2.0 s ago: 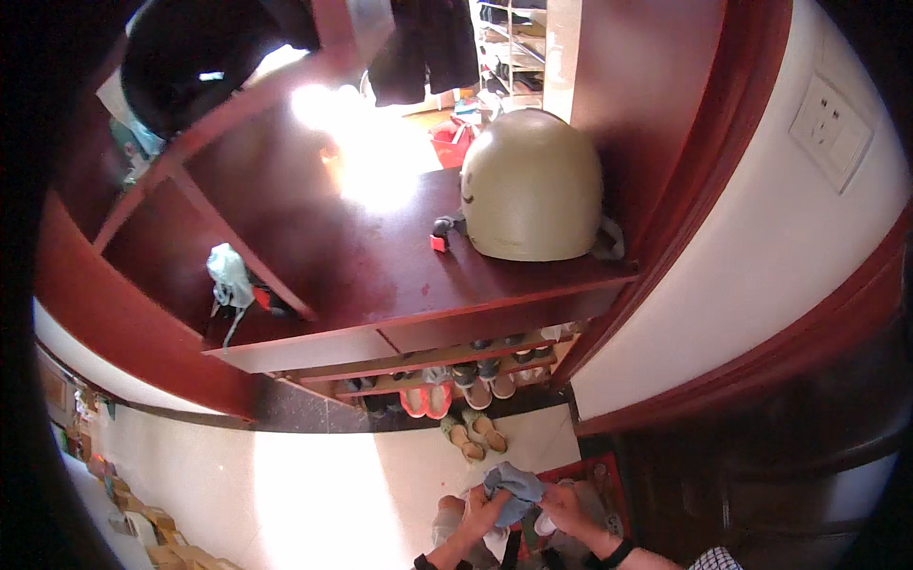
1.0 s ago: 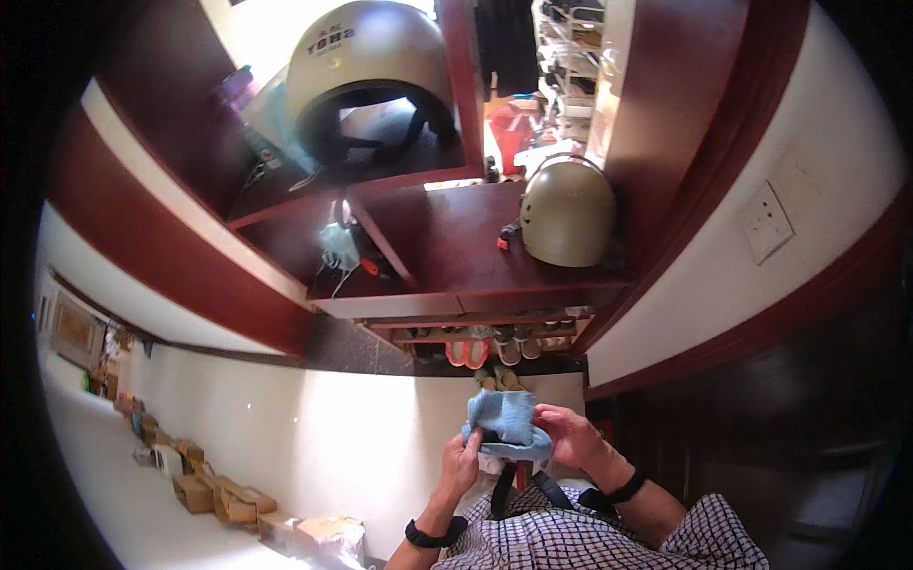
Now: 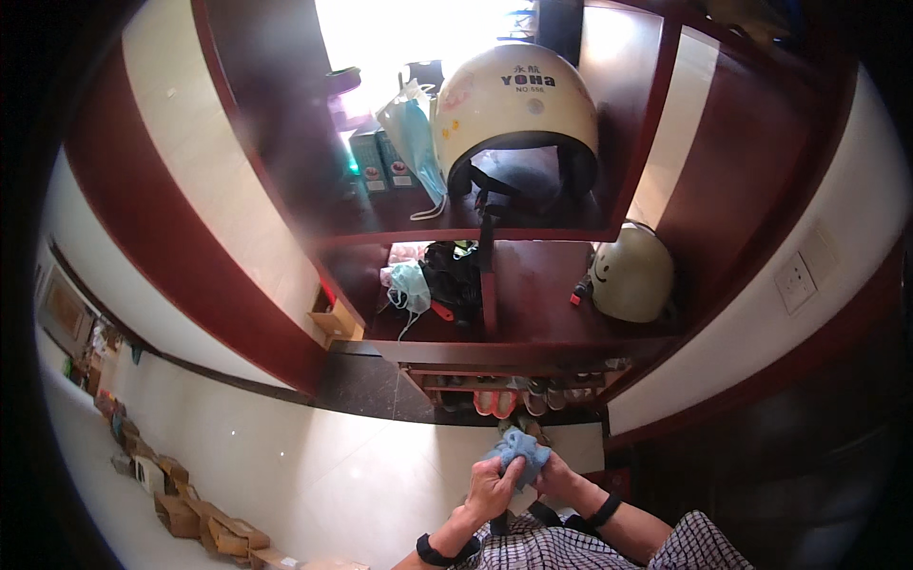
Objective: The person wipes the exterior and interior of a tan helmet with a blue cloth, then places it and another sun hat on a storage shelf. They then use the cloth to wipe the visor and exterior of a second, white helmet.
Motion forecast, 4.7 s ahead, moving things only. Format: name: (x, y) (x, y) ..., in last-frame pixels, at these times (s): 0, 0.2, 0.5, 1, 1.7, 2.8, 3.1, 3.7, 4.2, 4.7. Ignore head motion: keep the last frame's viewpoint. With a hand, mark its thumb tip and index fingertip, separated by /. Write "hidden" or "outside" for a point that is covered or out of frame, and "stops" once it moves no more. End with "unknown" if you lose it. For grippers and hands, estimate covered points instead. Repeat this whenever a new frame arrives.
blue cleaning cloth: (519, 455) (498, 463) (515, 464) (534, 484) (493, 519) (477, 504) (456, 516) (419, 539) (430, 530) (422, 540)
pink towel: (331, 564) (331, 564) (331, 564) (331, 564) (331, 564) (331, 564) (331, 564) (331, 564) (331, 564) outside
left hand: (519, 462)/(520, 468) (512, 467)/(507, 474) (548, 471)/(543, 473) (490, 563)/(491, 559) outside outside outside outside outside outside
right hand: (530, 443)/(506, 443) (519, 445)/(494, 447) (548, 435)/(527, 444) (525, 457)/(516, 468) (479, 507)/(483, 502) (468, 497)/(473, 486) (470, 516)/(467, 502) (424, 538)/(429, 535) (432, 531)/(435, 529) (426, 541)/(430, 535)

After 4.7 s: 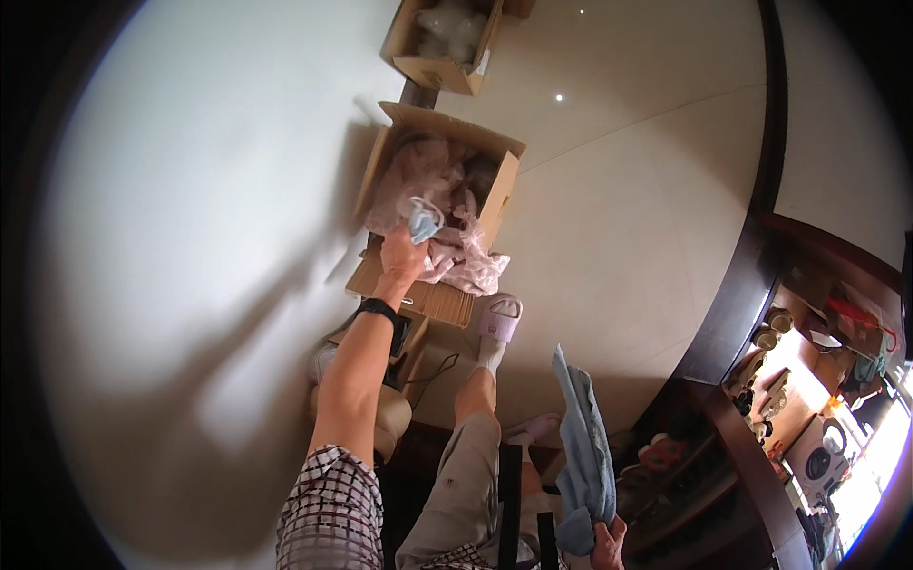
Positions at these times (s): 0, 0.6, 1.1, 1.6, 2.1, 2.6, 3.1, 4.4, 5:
blue cleaning cloth: (585, 459) (593, 542) outside outside outside outside outside outside outside
pink towel: (432, 214) (324, 524) hidden outside outside outside outside outside outside
light blue surgical mask: (424, 222) (195, 555) hidden outside outside outside outside outside outside
left hand: (421, 238)/(409, 228) (217, 568)/(193, 557) unknown
right hand: (598, 523)/(600, 514) (600, 561)/(596, 553) outside outside outside outside outside outside outside

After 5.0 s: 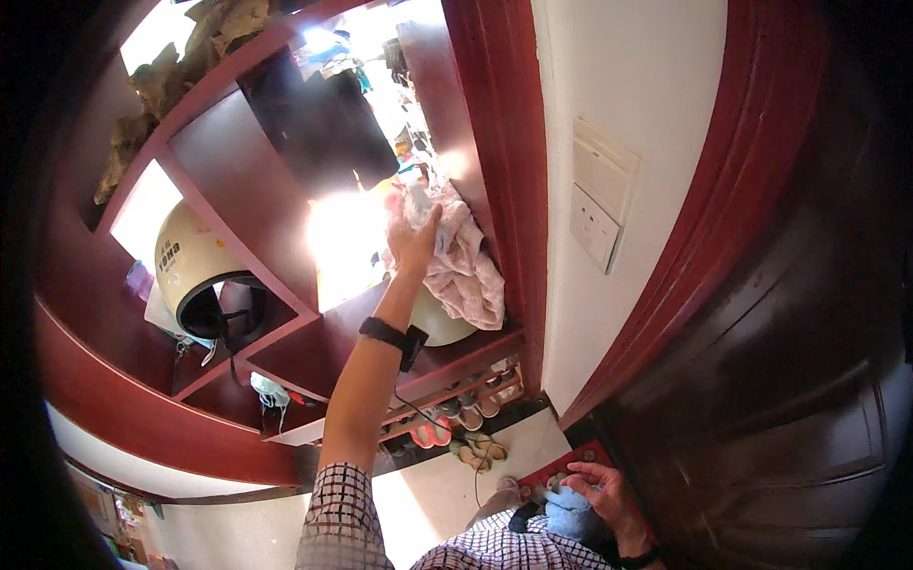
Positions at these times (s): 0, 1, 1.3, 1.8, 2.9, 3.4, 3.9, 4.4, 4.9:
blue cleaning cloth: (571, 510) (550, 527) (533, 541) (493, 564) outside outside outside (522, 523) (536, 517)
light blue surgical mask: (418, 202) hidden hidden hidden hidden hidden hidden (434, 220) (434, 220)
straw sun hat with black-trimmed white mask: outside outside outside outside outside outside outside (365, 529) (364, 356)
left hand: (444, 208)/(410, 200) (431, 514)/(431, 514) outside outside outside outside outside outside/(381, 562) (335, 391)/(341, 378)
right hand: (568, 483)/(570, 468) (535, 503)/(534, 490) (513, 522)/(509, 516) (474, 553)/(474, 548) (483, 564)/(482, 559) outside/(480, 567) (472, 569)/(472, 562) (515, 514)/(515, 509) (531, 492)/(531, 489)

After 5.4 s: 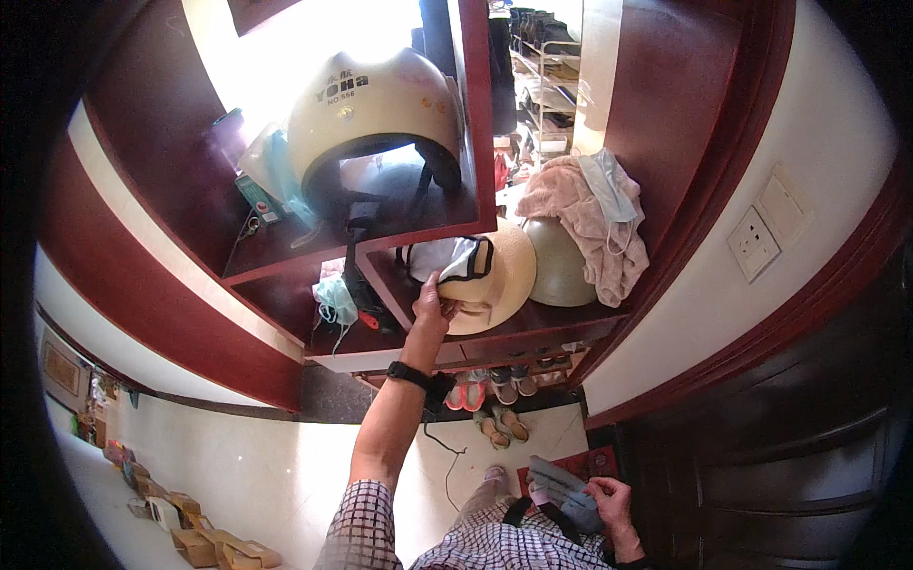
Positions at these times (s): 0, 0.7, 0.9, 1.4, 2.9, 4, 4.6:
blue cleaning cloth: (571, 497) (586, 510) (585, 506) (595, 509) (488, 503) (488, 491) (501, 461)
left hand: (438, 268)/(447, 278) (443, 317)/(455, 328) (452, 302)/(469, 316) (478, 350)/(490, 356) (467, 501)/(467, 493) (414, 442)/(412, 433) (482, 477)/(490, 475)
right hand: (590, 486)/(591, 483) (595, 488)/(595, 484) (600, 490)/(599, 486) (600, 480)/(599, 476) (498, 477)/(493, 465) (522, 485)/(507, 486) (524, 488)/(508, 452)

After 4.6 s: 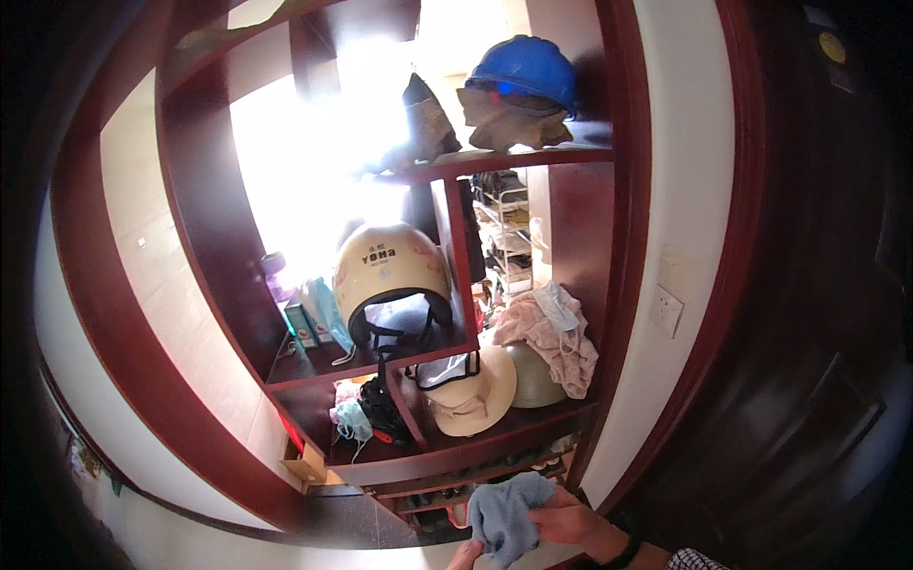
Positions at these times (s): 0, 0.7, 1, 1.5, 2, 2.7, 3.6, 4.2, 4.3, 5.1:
blue cleaning cloth: (508, 517) (511, 532) (495, 518) (471, 516) (499, 566) (497, 501) (522, 192) (469, 188) (465, 191) (327, 139)
left hand: (495, 544)/(502, 545) (465, 537)/(470, 539) (440, 529)/(451, 531) (446, 552)/(435, 545) outside (456, 487)/(451, 475) (391, 478)/(385, 465) (352, 448)/(353, 436) (348, 446)/(348, 433) (333, 447)/(333, 437)
right hand: (528, 518)/(510, 492) (552, 506)/(545, 498) (533, 512)/(529, 505) (530, 531)/(525, 521) (536, 556)/(527, 531) (537, 470)/(498, 473) (501, 211)/(505, 191) (450, 211)/(455, 194) (451, 197)/(461, 176) (321, 112)/(322, 97)

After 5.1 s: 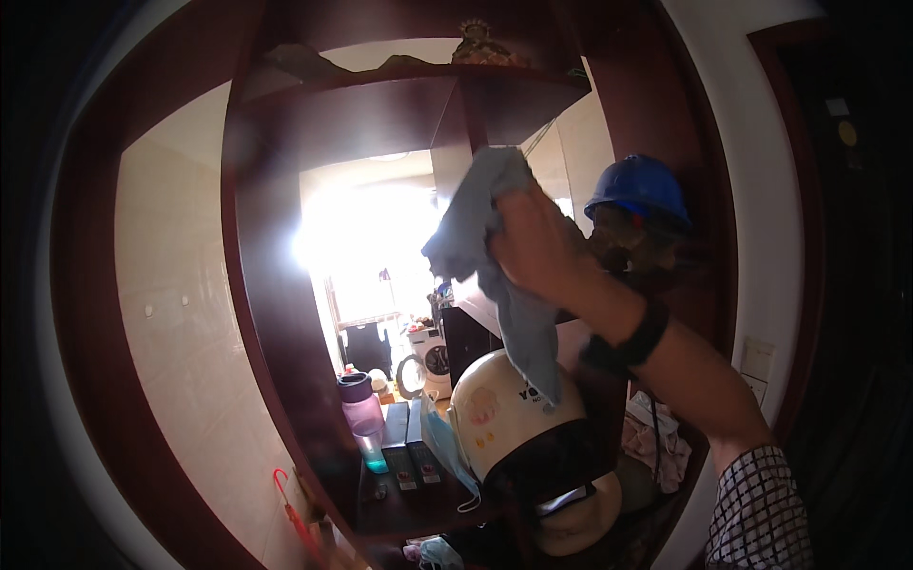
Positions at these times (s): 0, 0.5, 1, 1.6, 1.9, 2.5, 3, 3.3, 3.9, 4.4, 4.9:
blue cleaning cloth: (492, 249) (493, 191) (498, 495) (599, 429) (615, 255) (526, 111) (471, 153) (494, 158) (528, 136) (478, 129) (484, 131)
left hand: outside outside (554, 568)/(527, 535) (580, 456)/(562, 430) (560, 291)/(510, 246) (503, 231)/(472, 193) (499, 239)/(476, 193) (493, 238)/(475, 197) (495, 233)/(476, 209) (501, 228)/(492, 222) (488, 233)/(460, 201)
right hand: (489, 214)/(488, 195) (484, 145)/(490, 134) (526, 504)/(518, 484) (633, 458)/(610, 400) (620, 254)/(601, 208) (503, 116)/(510, 115) (460, 144)/(459, 148) (479, 148)/(478, 148) (534, 125)/(526, 121) (465, 119)/(455, 123) (475, 130)/(456, 136)

